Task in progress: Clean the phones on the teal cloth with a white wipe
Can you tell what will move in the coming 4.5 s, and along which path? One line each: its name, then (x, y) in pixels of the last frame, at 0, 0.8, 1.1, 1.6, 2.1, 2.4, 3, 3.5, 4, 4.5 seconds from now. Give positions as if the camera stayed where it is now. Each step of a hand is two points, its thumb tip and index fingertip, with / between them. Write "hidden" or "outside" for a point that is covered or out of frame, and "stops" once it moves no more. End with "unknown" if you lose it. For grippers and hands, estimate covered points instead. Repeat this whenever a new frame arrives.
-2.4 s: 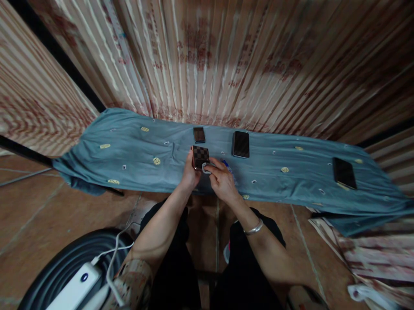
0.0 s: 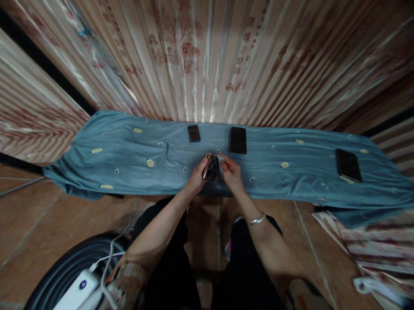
flip phone with checkered case: (211, 167) (209, 170) (208, 169) (202, 163) (198, 160) (195, 158) (203, 161) (205, 163) (207, 163) (216, 167)
white wipe: (221, 159) (211, 160) (207, 163) (198, 169) (203, 171) (214, 164) (212, 160) (213, 161) (215, 160) (233, 150)
left hand: (207, 157)/(214, 159) (205, 157)/(215, 160) (203, 155)/(213, 160) (194, 151)/(207, 161) (182, 151)/(204, 152) (177, 151)/(199, 148) (193, 153)/(205, 149) (193, 155)/(205, 149) (195, 156)/(208, 152) (203, 161)/(218, 162)
right hand: (220, 160)/(214, 155) (216, 169)/(206, 158) (210, 176)/(200, 166) (204, 182)/(191, 173) (211, 180)/(198, 174) (221, 174)/(210, 168) (205, 175)/(207, 158) (206, 175)/(207, 159) (206, 174)/(208, 158) (231, 158)/(228, 148)

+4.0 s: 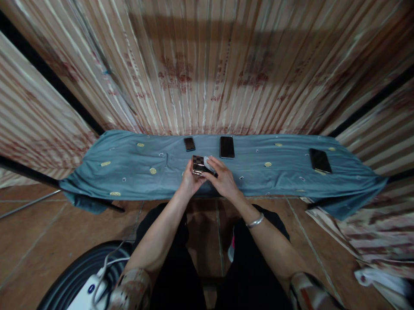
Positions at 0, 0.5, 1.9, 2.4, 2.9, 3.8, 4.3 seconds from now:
flip phone with checkered case: (201, 165) (209, 167) (218, 171) (215, 172) (210, 171) stops
white wipe: (208, 162) (220, 152) (228, 148) (219, 147) (207, 153) (214, 152) (219, 155)
left hand: (191, 161)/(202, 157) (198, 164)/(210, 164) (212, 170)/(220, 169) (212, 169)/(217, 165) (207, 167)/(211, 161) (211, 169)/(217, 168) (207, 168)/(215, 167)
right hand: (201, 173)/(202, 160) (219, 158)/(217, 151) (230, 148)/(226, 148) (223, 157)/(217, 145) (214, 167)/(204, 153) (219, 161)/(212, 149) (221, 160)/(216, 151)

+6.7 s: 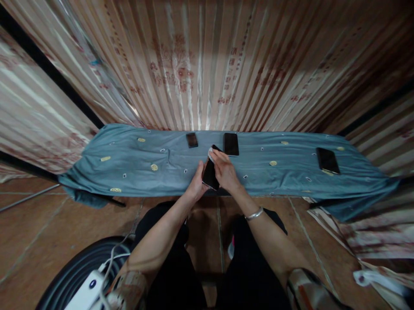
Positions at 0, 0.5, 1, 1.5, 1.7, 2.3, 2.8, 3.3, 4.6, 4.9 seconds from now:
flip phone with checkered case: (211, 169) (207, 162) (203, 161) (199, 162) (198, 160) (194, 157) (198, 156) (204, 160) (215, 170) (208, 165)
white wipe: (210, 152) (199, 160) (194, 171) (194, 171) (196, 171) (204, 169) (207, 165) (212, 159) (217, 154) (206, 163)
left hand: (202, 161)/(216, 160) (195, 158)/(209, 159) (189, 157)/(206, 159) (186, 156)/(203, 158) (185, 157)/(201, 159) (184, 156)/(200, 155) (189, 156)/(199, 153) (195, 159)/(202, 156) (207, 163)/(220, 161) (198, 158)/(212, 159)
right hand: (217, 163)/(207, 152) (208, 172)/(195, 162) (202, 178)/(189, 170) (201, 179)/(190, 173) (202, 179)/(191, 173) (210, 176)/(199, 168) (213, 174)/(203, 164) (217, 168)/(208, 158) (222, 162)/(214, 152) (211, 172)/(202, 160)

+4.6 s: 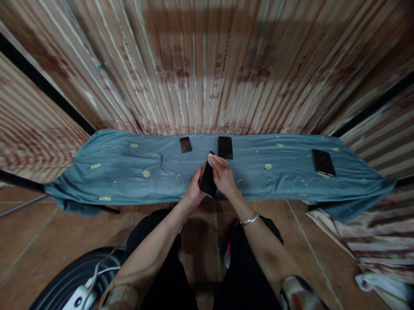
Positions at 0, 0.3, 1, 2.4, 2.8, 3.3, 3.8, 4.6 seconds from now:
flip phone with checkered case: (208, 176) (201, 171) (190, 167) (176, 165) (173, 163) (182, 166) (192, 171) (197, 179)
white wipe: (210, 159) (198, 168) (184, 179) (173, 180) (178, 174) (189, 164) (200, 156) (199, 153)
left hand: (200, 169)/(213, 167) (190, 164)/(204, 164) (177, 168)/(192, 169) (165, 166)/(181, 164) (166, 167)/(172, 165) (175, 167)/(182, 164) (185, 169)/(192, 167) (194, 172)/(200, 169)
right hand: (216, 168)/(207, 157) (204, 178)/(194, 166) (192, 188)/(180, 178) (181, 188)/(168, 178) (186, 182)/(174, 172) (194, 174)/(185, 162) (205, 166)/(197, 154) (203, 165)/(195, 153)

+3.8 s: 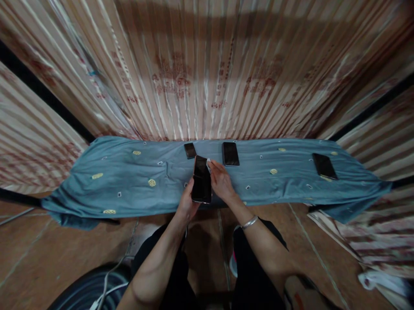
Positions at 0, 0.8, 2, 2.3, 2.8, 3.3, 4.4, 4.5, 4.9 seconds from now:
flip phone with checkered case: (202, 179) (209, 188) (207, 188) (209, 188) (207, 185) (204, 182) (192, 175) (189, 174) (186, 174)
white wipe: (208, 164) (207, 161) (206, 163) (207, 163) (212, 165) (215, 168) (202, 187) (200, 192) (199, 200)
left hand: (195, 178)/(201, 175) (205, 181)/(210, 177) (205, 182)/(208, 177) (206, 182)/(211, 178) (202, 180)/(208, 176) (196, 179)/(203, 174) (186, 174)/(192, 170) (183, 172)/(189, 170) (177, 170)/(184, 169)
right hand: (213, 173)/(205, 161) (212, 173)/(203, 160) (211, 172)/(202, 161) (213, 171)/(204, 160) (215, 168)/(209, 160) (213, 163)/(210, 163) (197, 181)/(197, 183) (195, 185)/(196, 186) (193, 193)/(193, 196)

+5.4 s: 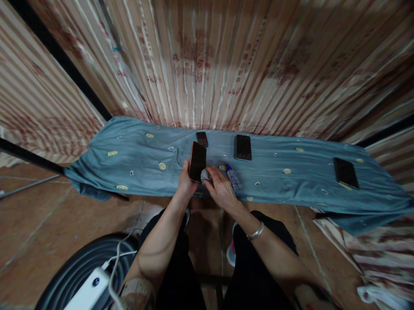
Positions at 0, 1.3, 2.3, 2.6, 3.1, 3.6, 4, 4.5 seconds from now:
flip phone with checkered case: (197, 162) (207, 167) (195, 161) (195, 160) (205, 164) (210, 172) (206, 190) (200, 187)
white wipe: (204, 176) (204, 163) (191, 177) (202, 173) (205, 170) (207, 158) (206, 167) (214, 171)
left hand: (187, 159)/(196, 157) (196, 162)/(211, 161) (177, 158)/(195, 157) (187, 159)/(196, 158) (201, 164)/(204, 162) (203, 165)/(214, 162) (203, 184)/(206, 177) (191, 185)/(200, 181)
right hand: (205, 180)/(203, 167) (209, 173)/(201, 161) (199, 186)/(187, 176) (206, 179)/(197, 171) (209, 176)/(200, 167) (211, 169)/(202, 156) (208, 168)/(201, 161) (206, 165)/(208, 168)

